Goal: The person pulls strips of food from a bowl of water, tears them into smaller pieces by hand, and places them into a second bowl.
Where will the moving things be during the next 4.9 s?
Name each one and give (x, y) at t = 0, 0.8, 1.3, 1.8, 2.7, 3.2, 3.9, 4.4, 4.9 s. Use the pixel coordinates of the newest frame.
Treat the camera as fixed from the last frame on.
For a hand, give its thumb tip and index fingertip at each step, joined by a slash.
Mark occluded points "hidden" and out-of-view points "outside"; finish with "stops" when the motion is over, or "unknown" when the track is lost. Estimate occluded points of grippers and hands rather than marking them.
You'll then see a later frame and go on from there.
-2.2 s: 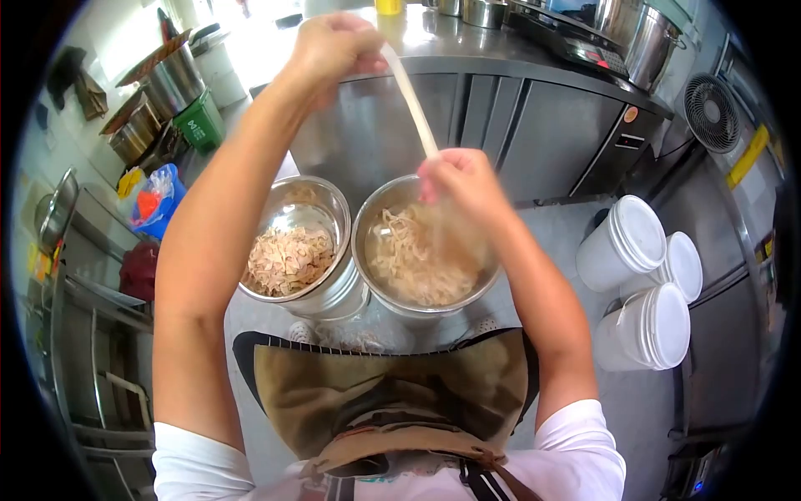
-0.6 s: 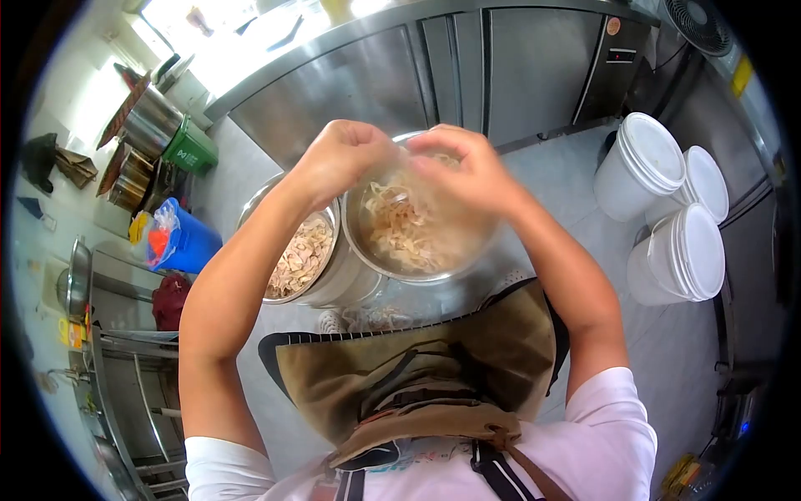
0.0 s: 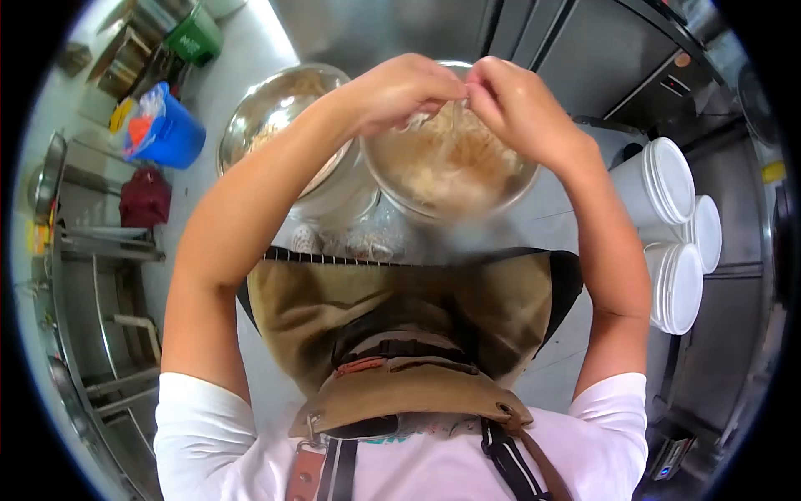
long pale food strip: (461, 103) (427, 127) (355, 119) (346, 120) outside outside (431, 21) (424, 25) (397, 17)
left hand: (461, 93)/(460, 108) (422, 131)/(417, 131) (346, 123)/(342, 125) (326, 117)/(322, 115) unknown
right hand: (472, 89)/(479, 87) (432, 128)/(441, 127) (358, 211)/(358, 208) (368, 133)/(368, 126) unknown

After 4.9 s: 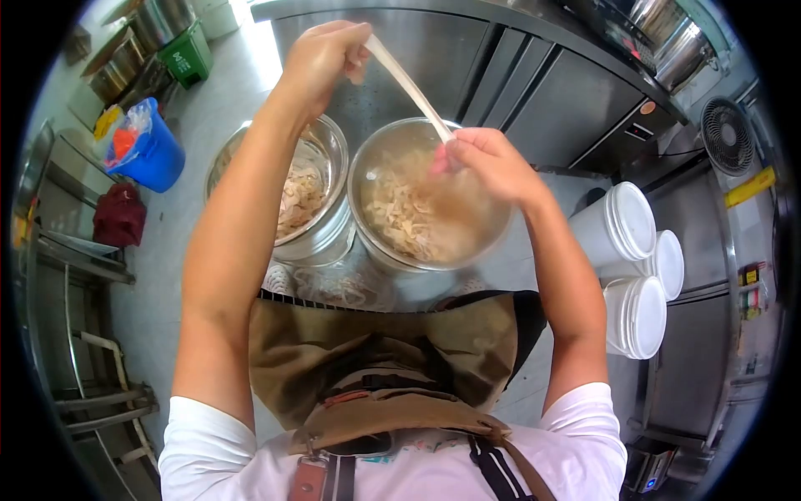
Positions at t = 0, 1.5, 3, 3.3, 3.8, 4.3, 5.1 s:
long pale food strip: (411, 88) (387, 133) (373, 194) (286, 165) hidden hidden hidden
long pale food strip: hidden hidden hidden hidden (412, 156) (493, 48) (475, 103)
left hand: (369, 26)/(370, 41) (330, 73)/(339, 79) (376, 162)/(381, 164) (274, 163)/(275, 163) (360, 151)/(366, 141) (467, 113)/(468, 120) (460, 153)/(459, 151)
right hand: (453, 143)/(441, 157) (450, 177)/(444, 187) (462, 202)/(454, 206) (433, 198)/(437, 204) (419, 150)/(417, 157) (527, 9)/(524, 27) (512, 59)/(501, 65)

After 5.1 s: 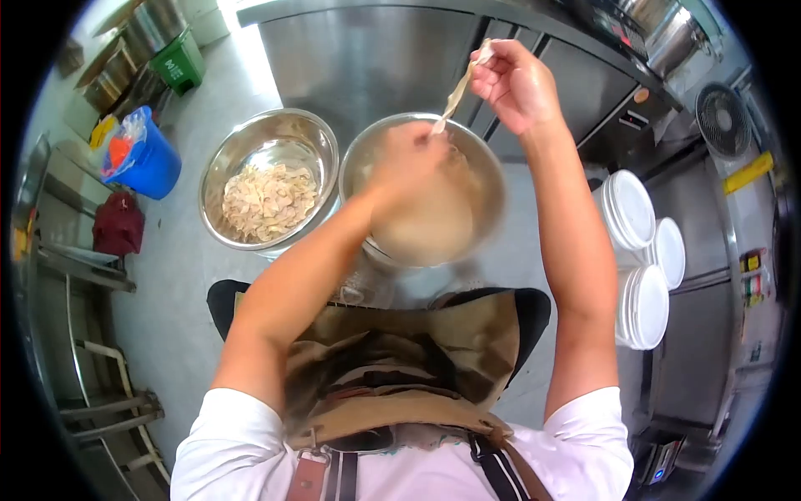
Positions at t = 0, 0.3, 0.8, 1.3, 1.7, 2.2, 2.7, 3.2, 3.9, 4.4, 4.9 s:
long pale food strip: (458, 93) (430, 163) (425, 168) (425, 172) (420, 173) (427, 176) (419, 161) (424, 154) (414, 151) (422, 142) (418, 143)
left hand: (446, 144)/(445, 142) (403, 173)/(419, 176) (412, 174)/(413, 179) (419, 170)/(417, 180) (415, 176)/(407, 183) (421, 171)/(408, 184) (411, 145)/(418, 155) (414, 147)/(417, 156) (393, 134)/(418, 149) (403, 121)/(418, 131) (402, 125)/(425, 141)
right hand: (493, 46)/(482, 53) (458, 154)/(460, 160) (424, 179)/(423, 174) (435, 182)/(430, 170) (427, 178)/(429, 181) (430, 182)/(424, 177) (438, 169)/(431, 167) (437, 167)/(435, 162) (443, 168)/(440, 164) (437, 166)/(435, 164) (450, 161)/(442, 157)

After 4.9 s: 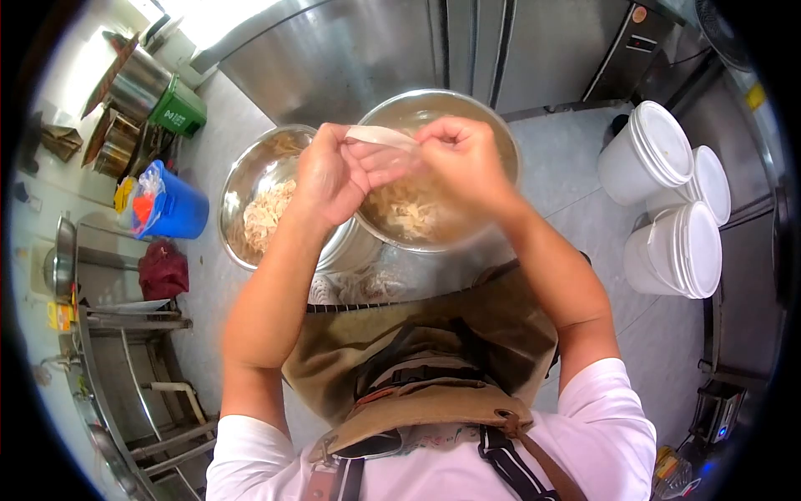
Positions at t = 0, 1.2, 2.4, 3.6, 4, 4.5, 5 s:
long pale food strip: (380, 135) (373, 88) (288, 196) (312, 159) (329, 179) (394, 187) (398, 169)
left hand: (355, 123)/(387, 131) (388, 98)/(376, 83) (280, 186)/(283, 180) (257, 143)/(253, 128) (275, 162)/(277, 141) (387, 202)/(384, 199) (392, 180)/(386, 184)
right hand: (422, 143)/(414, 141) (434, 139)/(432, 144) (371, 293)/(372, 292) (369, 183)/(364, 192) (378, 188)/(372, 199) (404, 195)/(397, 193) (407, 185)/(409, 197)

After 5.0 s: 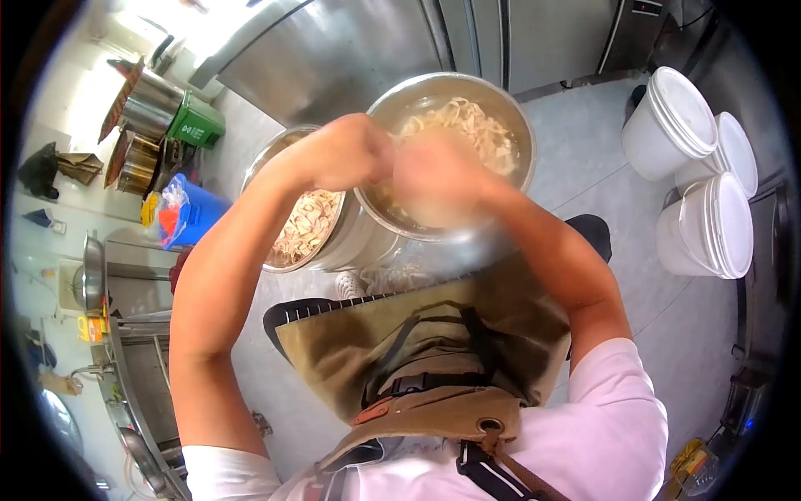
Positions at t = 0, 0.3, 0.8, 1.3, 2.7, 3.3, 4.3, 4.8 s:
long pale food strip: (393, 157) (392, 160) (341, 146) (304, 61) outside (318, 62) (396, 133) (398, 141)
left hand: (386, 168)/(381, 173) (356, 152)/(354, 159) (330, 136)/(321, 143) (253, 41)/(256, 44) outside (224, 29)/(236, 32) (357, 105)/(367, 99) (403, 147)/(414, 138)
right hand: (405, 172)/(409, 185) (426, 169)/(427, 181) (432, 167)/(437, 166) (353, 100)/(356, 113) outside/(338, 5) (408, 124)/(408, 135) (407, 130)/(401, 135) (410, 148)/(423, 142)

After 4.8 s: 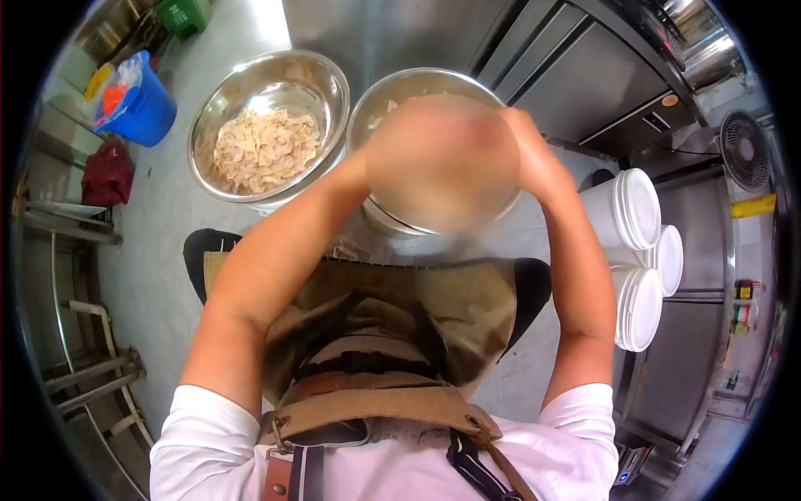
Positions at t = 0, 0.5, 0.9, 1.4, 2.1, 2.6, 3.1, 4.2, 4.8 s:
long pale food strip: (456, 126) (451, 133) (388, 101) (405, 86) (437, 60) (414, 42) (427, 122) (254, 115) hidden
left hand: (464, 135)/(472, 132) (448, 131)/(450, 132) (398, 107)/(395, 106) (365, 100)/(361, 101) (438, 32)/(431, 30) outside (428, 123)/(433, 112) (252, 113)/(251, 115) (379, 112)/(379, 105)
right hand: (466, 139)/(474, 140) (459, 138)/(469, 141) (390, 200)/(389, 194) (335, 213)/(338, 211) (440, 84)/(429, 95) (445, 146)/(434, 153) (437, 142)/(420, 132) (438, 154)/(439, 145) (457, 42)/(455, 56)

